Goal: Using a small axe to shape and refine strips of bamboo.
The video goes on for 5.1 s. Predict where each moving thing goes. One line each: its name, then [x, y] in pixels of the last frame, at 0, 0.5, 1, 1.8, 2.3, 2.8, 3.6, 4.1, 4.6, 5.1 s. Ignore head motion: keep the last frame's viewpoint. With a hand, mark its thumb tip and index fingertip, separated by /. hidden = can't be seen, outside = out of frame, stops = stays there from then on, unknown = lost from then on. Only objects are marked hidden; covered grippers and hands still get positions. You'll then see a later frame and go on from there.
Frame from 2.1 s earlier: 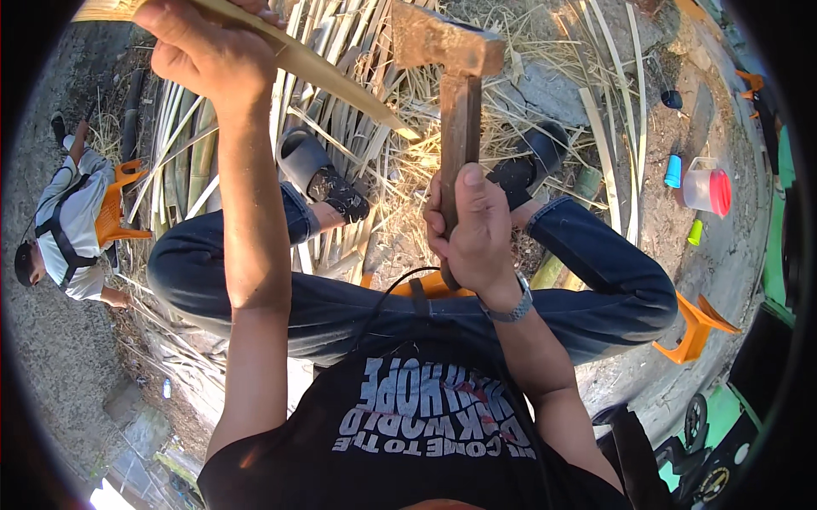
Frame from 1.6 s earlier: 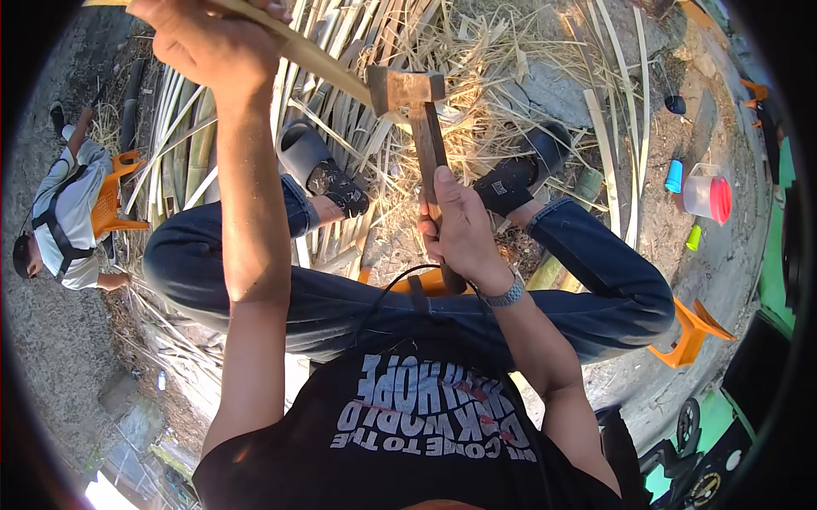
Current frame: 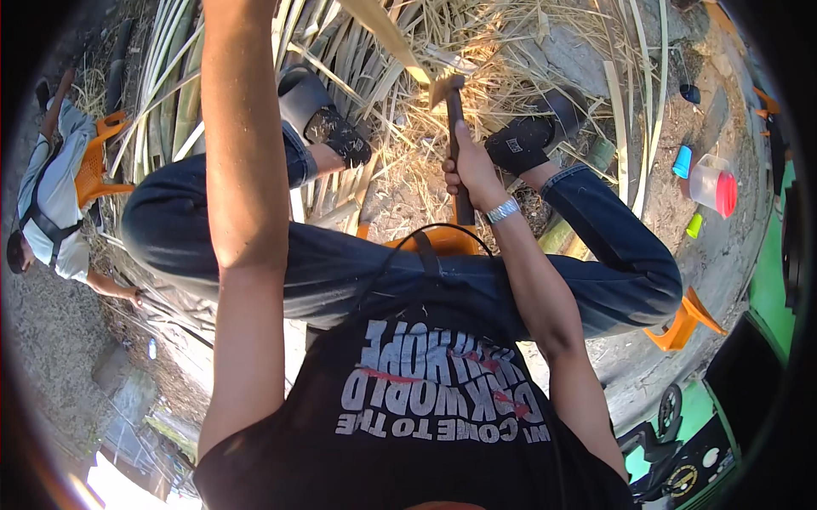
metal axe head: [446, 88] [395, 48] [445, 1] [389, 44] [419, 55] [393, 58] outside [566, 3] [443, 42] [447, 90]
wooden axe handle: [460, 150] [422, 108] [465, 92] [420, 113] [430, 120] [412, 118] [469, 78] [520, 107] [457, 126] [457, 148]
right hand: [452, 116]/[447, 150] [431, 105]/[432, 123] [465, 71]/[451, 112] [413, 101]/[415, 134] [418, 93]/[413, 127] [427, 106]/[427, 129] [484, 54]/[452, 100] [553, 115]/[470, 121] [453, 101]/[440, 141] [450, 122]/[448, 147]

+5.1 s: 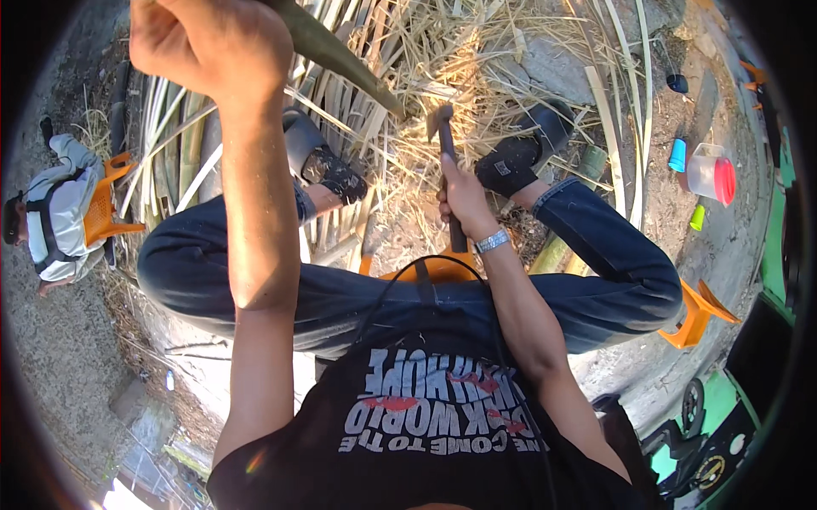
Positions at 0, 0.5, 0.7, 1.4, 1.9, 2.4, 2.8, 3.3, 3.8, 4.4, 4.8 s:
metal axe head: [439, 119] [557, 47] [551, 68] [601, 30] [550, 58] [560, 66] [564, 67] [555, 58] [555, 58] [546, 39] [546, 33]
wooden axe handle: [451, 176] [598, 90] [587, 75] [654, 52] [588, 58] [573, 98] [595, 66] [674, 67] [604, 73] [559, 93] [529, 100]
split bamboo strip, green on one side: [306, 36] [268, 31] [267, 15] [271, 14] [259, 11] [241, 18] [246, 14] [269, 21] [255, 28] [252, 88] [272, 98]
right hand: [443, 151]/[442, 175] [606, 102]/[603, 85] [595, 77]/[602, 70] [661, 35]/[660, 37] [595, 45]/[609, 47] [578, 110]/[586, 112] [598, 63]/[615, 62] [688, 56]/[695, 71] [603, 33]/[611, 38] [558, 39]/[553, 46] [559, 28]/[532, 19]

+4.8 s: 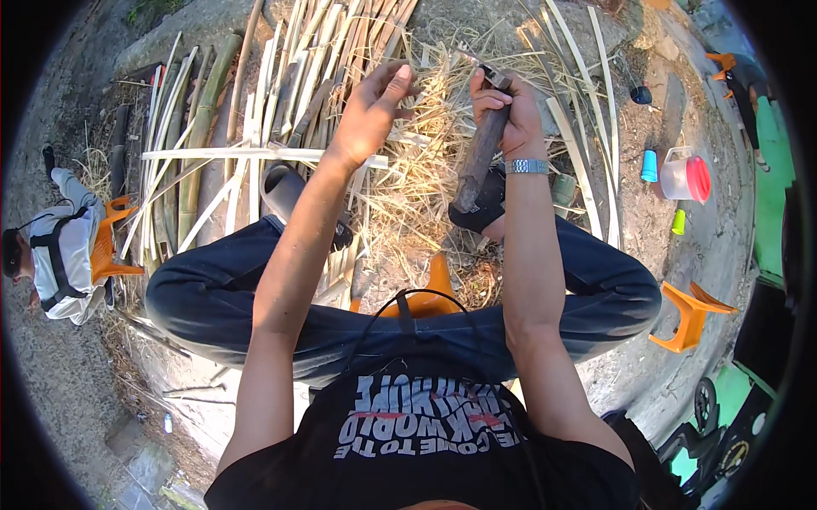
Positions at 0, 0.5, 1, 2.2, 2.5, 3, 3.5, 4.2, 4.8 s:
metal axe head: [492, 78] [359, 151] hidden hidden hidden hidden hidden hidden hidden
wooden axe handle: [484, 143] [429, 211] [456, 201] [388, 154] [406, 177] [368, 155] [387, 165] [398, 164] [370, 157]
thin bamboo shaving: hidden hidden hidden [443, 191] [443, 154] [406, 193] [422, 201] [452, 223] [481, 212]
left hand: [407, 65]/[411, 64] [341, 115]/[352, 107] [444, 256]/[432, 251] [395, 193]/[409, 186] [413, 211]/[430, 204] [389, 191]/[402, 194] [406, 197]/[417, 204] [414, 200]/[417, 211] [389, 178]/[404, 193]
right hand: [503, 70]/[479, 67] [401, 162]/[404, 168] [478, 135]/[451, 148] [468, 190]/[471, 192] [471, 189]/[466, 192] [474, 172]/[493, 159] [429, 192]/[422, 169] [433, 200]/[434, 193] [448, 189]/[451, 175]

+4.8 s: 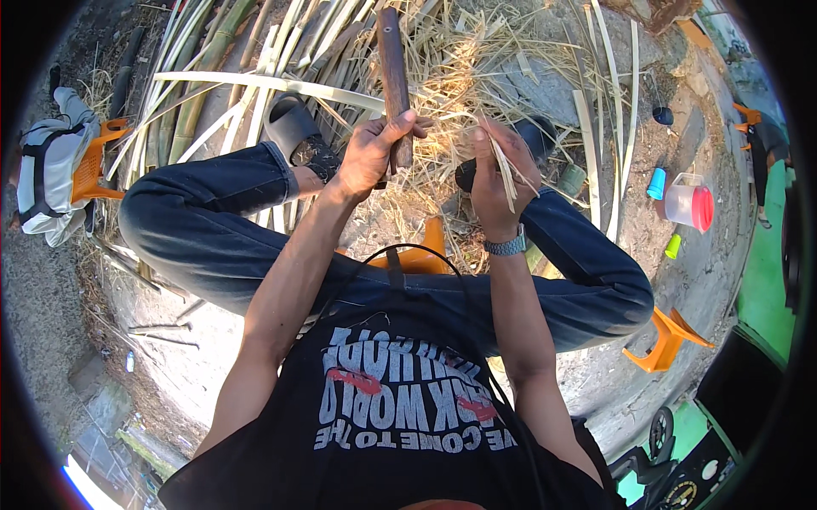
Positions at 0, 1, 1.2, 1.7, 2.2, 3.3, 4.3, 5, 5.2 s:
metal axe head: hidden [373, 190] [377, 187] [391, 179] [387, 185] [383, 211] [354, 148] [359, 145] [381, 135]
wooden axe handle: [396, 89] [374, 102] [371, 101] [366, 90] [383, 99] [425, 167] [422, 183] [413, 178] [431, 159]
thin bamboo shaving: [503, 166] [396, 144] [427, 182] [406, 134] [408, 157] [422, 169] [383, 159] [392, 168] [402, 148]
left hand: [413, 111]/[422, 134] [400, 113]/[404, 133] [399, 108]/[405, 130] [391, 101]/[415, 130] [413, 113]/[415, 145] [413, 136]/[405, 173] [285, 103]/[315, 128] [299, 99]/[339, 116] [361, 86]/[384, 91]
right hand: [472, 135]/[479, 121] [444, 202]/[412, 188] [474, 208]/[433, 180] [423, 168]/[423, 158] [422, 171]/[426, 152] [430, 167]/[427, 148] [405, 183]/[410, 162] [405, 177]/[407, 167] [414, 162]/[418, 147]

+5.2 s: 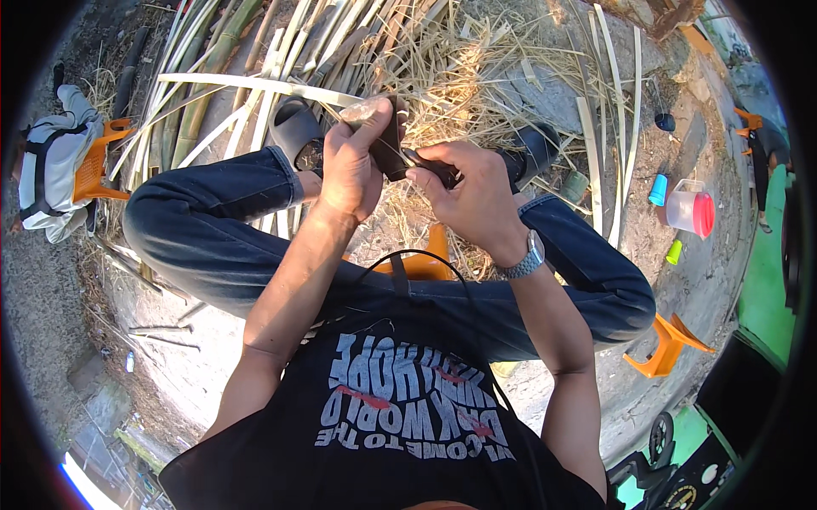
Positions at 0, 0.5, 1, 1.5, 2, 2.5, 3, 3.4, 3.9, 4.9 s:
metal axe head: [387, 143] [372, 138] [388, 154] [395, 156] [401, 161] [394, 174] [417, 203] [433, 225] [432, 241] [372, 202]
wooden axe handle: [437, 167] [441, 196] [430, 206] [429, 200] [426, 210] [473, 228] [542, 196] [545, 188] [544, 196] [445, 102]
thin bamboo shaving: [408, 156] [394, 175] [396, 193] [403, 194] [409, 205] [414, 205] [420, 206] hidden hidden hidden
left hand: [368, 93]/[390, 98] [341, 88]/[385, 79] [394, 108]/[383, 97] [402, 115]/[399, 115] [417, 131]/[400, 119] [405, 128]/[416, 134] [430, 167]/[438, 168] [444, 195]/[449, 193] [448, 197]/[463, 204] [376, 155]/[390, 157]
right hand: [420, 170]/[424, 155] [419, 195]/[430, 174] [407, 208]/[418, 184] [419, 206]/[424, 192] [417, 215]/[425, 204] [438, 224]/[449, 207] [457, 213]/[454, 194] [467, 230]/[468, 218] [466, 243]/[470, 233] [777, 265]/[777, 251]

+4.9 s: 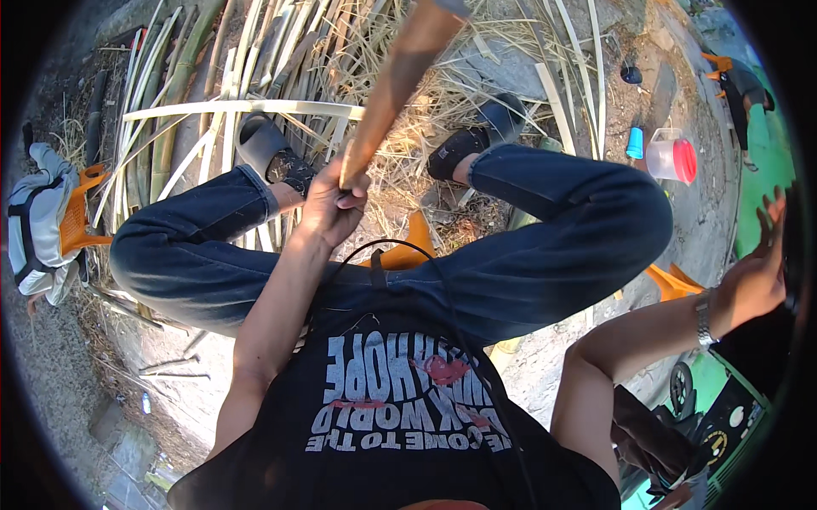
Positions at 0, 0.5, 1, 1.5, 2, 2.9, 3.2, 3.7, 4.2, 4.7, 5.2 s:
metal axe head: [345, 198] [283, 183] hidden hidden hidden [332, 159] [340, 146] [351, 141] [330, 141] [326, 136] [327, 149]
wooden axe handle: [393, 87] [239, 89] [325, 45] [370, 110] [338, 144] [356, 107] stops
thick green bamboo pole: [507, 346] [596, 341] [682, 327] [556, 190] [438, 152] [515, 299] [515, 299] hidden hidden hidden hidden
thin bamboo shaving: hidden hidden hidden hidden hidden [316, 157] [360, 131] [375, 138] [345, 155] [372, 170] [365, 173]
left hand: [342, 151]/[357, 151] [264, 149]/[280, 135] [294, 94]/[320, 94] [341, 126]/[362, 117] [338, 132]/[353, 126] [331, 127]/[338, 131] [335, 119]/[347, 123] [334, 119]/[360, 114] [315, 118]/[338, 127] [315, 120]/[327, 121] [309, 127]/[329, 138]
right hand: [768, 200]/[765, 186] [492, 242]/[527, 236] [645, 308]/[690, 296] [572, 308]/[645, 217] [542, 300]/[564, 189] [541, 173]/[555, 156] [336, 156]/[348, 106] [372, 134]/[363, 126] [368, 153]/[366, 142] [358, 164]/[354, 149] [356, 168]/[343, 144]

